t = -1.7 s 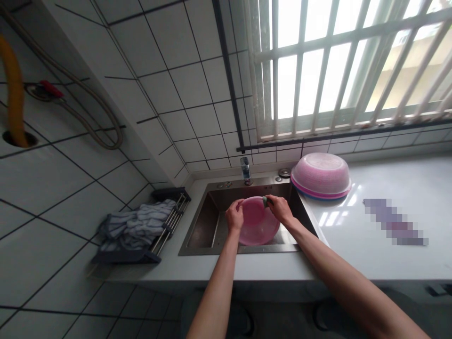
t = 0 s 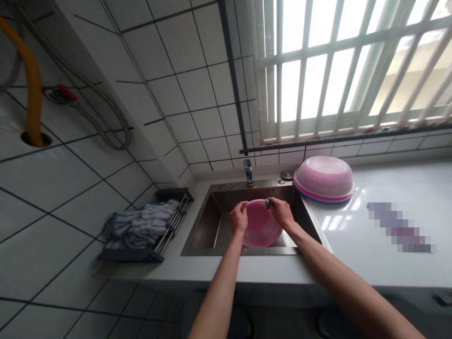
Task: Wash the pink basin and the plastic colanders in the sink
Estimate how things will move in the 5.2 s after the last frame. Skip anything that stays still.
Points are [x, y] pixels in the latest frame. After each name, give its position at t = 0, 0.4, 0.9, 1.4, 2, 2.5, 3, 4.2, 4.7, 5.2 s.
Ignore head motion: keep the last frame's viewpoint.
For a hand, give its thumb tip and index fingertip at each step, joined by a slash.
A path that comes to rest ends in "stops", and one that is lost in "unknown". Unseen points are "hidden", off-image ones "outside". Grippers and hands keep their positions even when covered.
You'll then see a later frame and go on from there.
green cleaning cloth: [268, 203] [262, 206] [267, 205] [267, 205] [269, 202] [262, 204] [258, 204] [263, 202] [268, 202] [258, 206]

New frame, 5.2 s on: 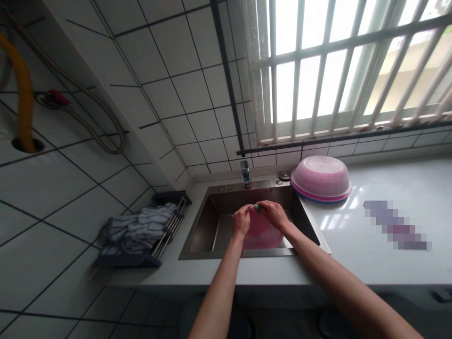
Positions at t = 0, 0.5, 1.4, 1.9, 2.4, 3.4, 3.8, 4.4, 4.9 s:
green cleaning cloth: [256, 207] [258, 209] [269, 204] [256, 208] [267, 203] [262, 206] [266, 209] [263, 204] [264, 204]
left hand: [249, 210]/[254, 205] [249, 210]/[254, 206] [242, 208]/[245, 202] [251, 209]/[255, 207] [245, 209]/[244, 199] [250, 209]/[253, 205] [247, 208]/[249, 204] [244, 207]/[247, 203] [247, 209]/[249, 200]
right hand: [261, 208]/[256, 205] [262, 209]/[256, 205] [270, 203]/[266, 199] [261, 209]/[255, 206] [270, 204]/[266, 200] [263, 206]/[259, 204] [265, 205]/[262, 203] stops

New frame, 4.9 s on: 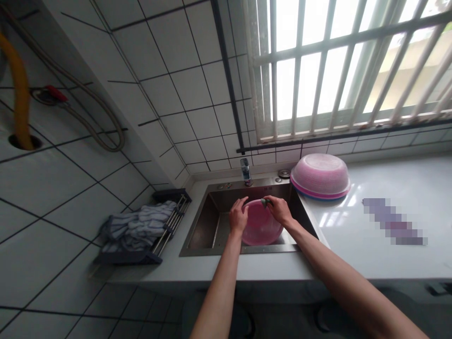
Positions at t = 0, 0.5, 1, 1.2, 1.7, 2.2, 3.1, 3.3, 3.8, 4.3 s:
left hand: [247, 207]/[249, 198] [249, 208]/[252, 200] [248, 209]/[253, 203] [252, 209]/[256, 204] [249, 208]/[253, 203] [248, 209]/[253, 204] [253, 209]/[257, 206] [248, 207]/[252, 203] [244, 208]/[245, 202] [250, 207]/[252, 203]
right hand: [268, 204]/[263, 200] [267, 205]/[261, 200] [267, 206]/[261, 202] [264, 207]/[258, 203] [267, 202]/[264, 201] [265, 201]/[260, 199] [259, 209]/[254, 205] [262, 205]/[259, 200] [269, 201]/[268, 199] [262, 205]/[260, 203]

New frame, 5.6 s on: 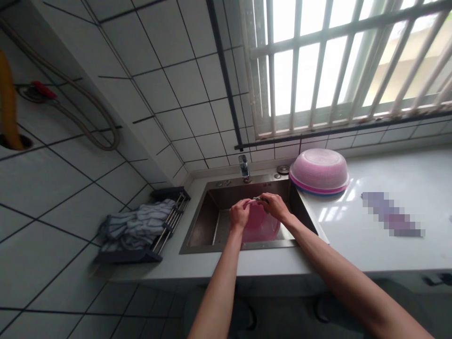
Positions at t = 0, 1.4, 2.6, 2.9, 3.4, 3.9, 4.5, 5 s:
small pink plastic basin: [259, 222] [259, 219] [262, 224] [260, 223] [257, 216] [258, 221] [252, 213] [255, 214]
green cleaning cloth: [259, 201] [262, 197] [263, 207] [262, 203] [268, 200] [263, 203] [262, 207] [266, 205]
left hand: [250, 204]/[252, 200] [247, 202]/[248, 198] [255, 205]/[258, 202] [255, 204]/[257, 202] [243, 199]/[243, 197] [251, 203]/[250, 199] [254, 204]/[257, 202] [251, 202]/[252, 201]
right hand: [258, 201]/[258, 202] [262, 198]/[261, 197] [258, 203]/[258, 204] [260, 203]/[258, 202] [267, 196]/[264, 196] [263, 202]/[259, 201] [257, 202]/[258, 203] [260, 201]/[260, 200]

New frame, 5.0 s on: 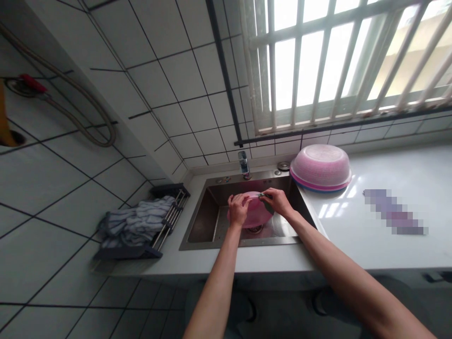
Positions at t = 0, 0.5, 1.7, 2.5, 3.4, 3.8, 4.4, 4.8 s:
green cleaning cloth: [266, 202] [266, 202] [264, 194] [267, 200] [272, 195] [267, 194] [268, 198] [266, 193]
left hand: [251, 199]/[251, 198] [252, 200]/[254, 199] [246, 198]/[245, 194] [249, 198]/[248, 196] [244, 195]/[242, 195] [250, 201]/[246, 191] [242, 195]/[242, 195] [229, 194]/[234, 203]
right hand: [260, 197]/[259, 197] [260, 197]/[261, 198] [265, 194]/[263, 194] [262, 195]/[262, 195] [269, 190]/[267, 189] [267, 194]/[265, 195] stops

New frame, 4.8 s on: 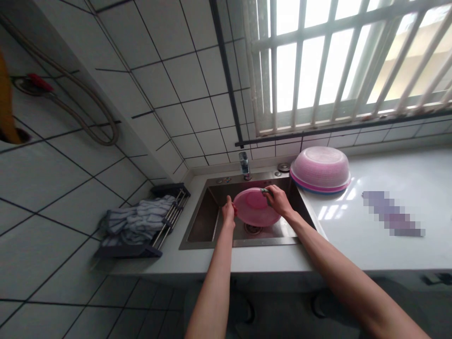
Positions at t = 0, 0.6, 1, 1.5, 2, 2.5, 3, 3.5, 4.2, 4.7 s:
green cleaning cloth: [266, 194] [258, 207] [276, 191] [259, 191] [262, 195] [261, 192] [247, 199] [247, 203] [257, 195] [249, 200]
right hand: [264, 193]/[263, 194] [261, 193]/[258, 195] [282, 178]/[274, 183] [258, 197]/[254, 195] [261, 195]/[257, 193] [264, 192]/[260, 186] [254, 201]/[248, 195] [248, 208]/[242, 203] [261, 194]/[258, 190] [255, 200]/[249, 195]

